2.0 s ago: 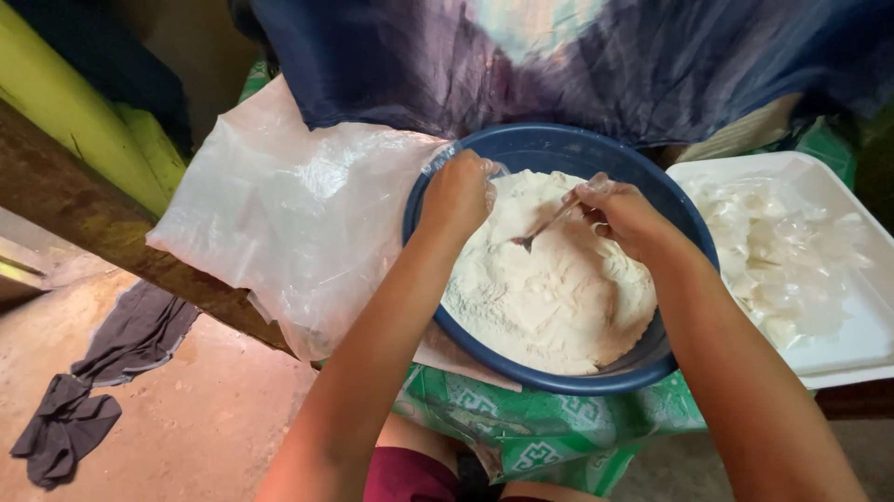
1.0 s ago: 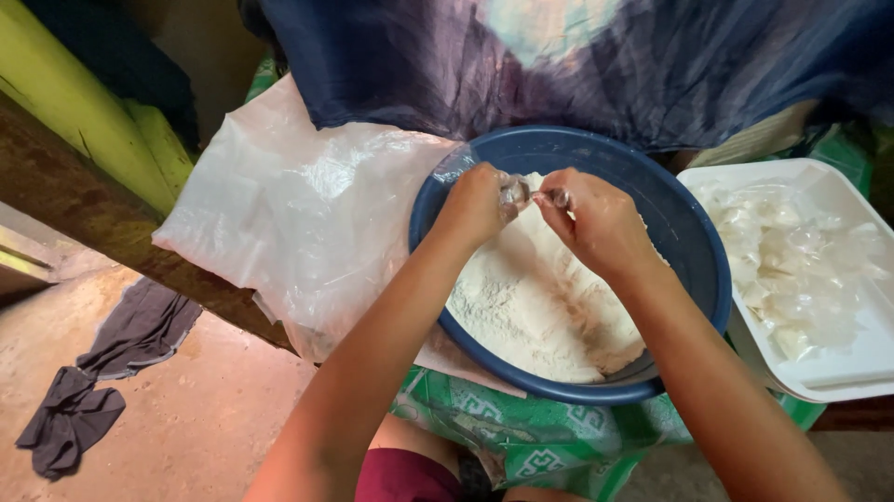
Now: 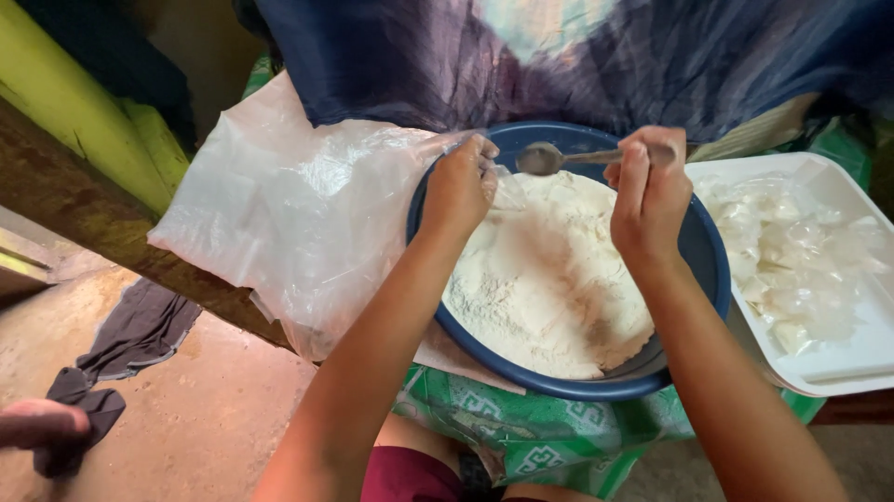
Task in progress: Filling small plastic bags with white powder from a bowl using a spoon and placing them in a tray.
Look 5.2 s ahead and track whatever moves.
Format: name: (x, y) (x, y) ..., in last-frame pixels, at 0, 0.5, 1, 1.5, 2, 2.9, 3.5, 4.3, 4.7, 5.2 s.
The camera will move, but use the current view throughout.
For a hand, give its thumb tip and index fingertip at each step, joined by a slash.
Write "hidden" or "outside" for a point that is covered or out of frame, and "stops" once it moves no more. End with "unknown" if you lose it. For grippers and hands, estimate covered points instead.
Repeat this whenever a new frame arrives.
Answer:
metal spoon: (584, 158) (541, 224) (580, 173) (570, 180) (512, 268) (538, 254) stops
small clear plastic bag with powder: (501, 190) (504, 191) (500, 192) (494, 196) (500, 181) (557, 172) (556, 129) (528, 203) (527, 164) (535, 205)
left hand: (489, 172)/(494, 157) (489, 176)/(493, 163) (493, 188)/(497, 173) (487, 180)/(492, 169) (493, 171)/(496, 158) (553, 231)/(545, 158) (547, 191)/(561, 181) (515, 217)/(522, 203) (518, 162)/(522, 157) (530, 199)/(534, 182)
right hand: (637, 147)/(618, 149) (576, 172)/(564, 193) (643, 138)/(626, 146) (570, 187)/(572, 188) (509, 270)/(519, 244) (574, 137)/(572, 124) (595, 60)/(588, 48) (539, 209)/(552, 202) (517, 218)/(504, 235) (549, 186)/(547, 171)

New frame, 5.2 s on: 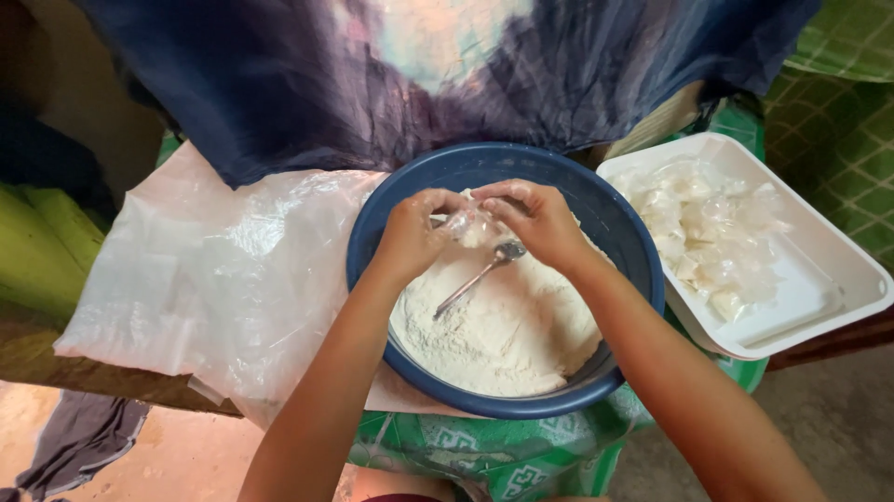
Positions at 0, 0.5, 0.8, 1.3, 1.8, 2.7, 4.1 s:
small clear plastic bag with powder: (471, 226) (478, 173) (497, 168) (485, 181) (483, 172) (646, 190) hidden
left hand: (465, 221)/(466, 204) (471, 177)/(470, 164) (487, 172)/(485, 161) (490, 163)/(493, 164) (489, 169)/(486, 170) (318, 239)/(305, 221) (428, 104)/(427, 107)
right hand: (479, 207)/(474, 193) (468, 198)/(483, 189) (496, 178)/(505, 173) (503, 172)/(507, 164) (497, 165)/(502, 160) (625, 189)/(633, 176) (482, 193)/(505, 129)

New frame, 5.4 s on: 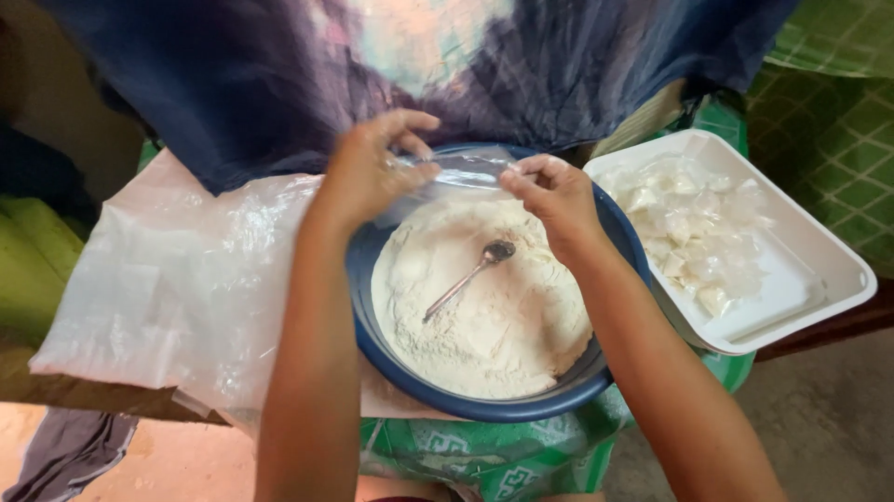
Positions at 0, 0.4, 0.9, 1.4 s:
small clear plastic bag: (454, 174) (427, 217) (455, 210) (438, 195)
left hand: (437, 179)/(440, 124) (424, 189)/(418, 183) (447, 225)/(455, 191) (440, 195)/(440, 188)
right hand: (502, 179)/(510, 172) (446, 235)/(462, 216) (445, 237)/(465, 211) (461, 205)/(475, 211)

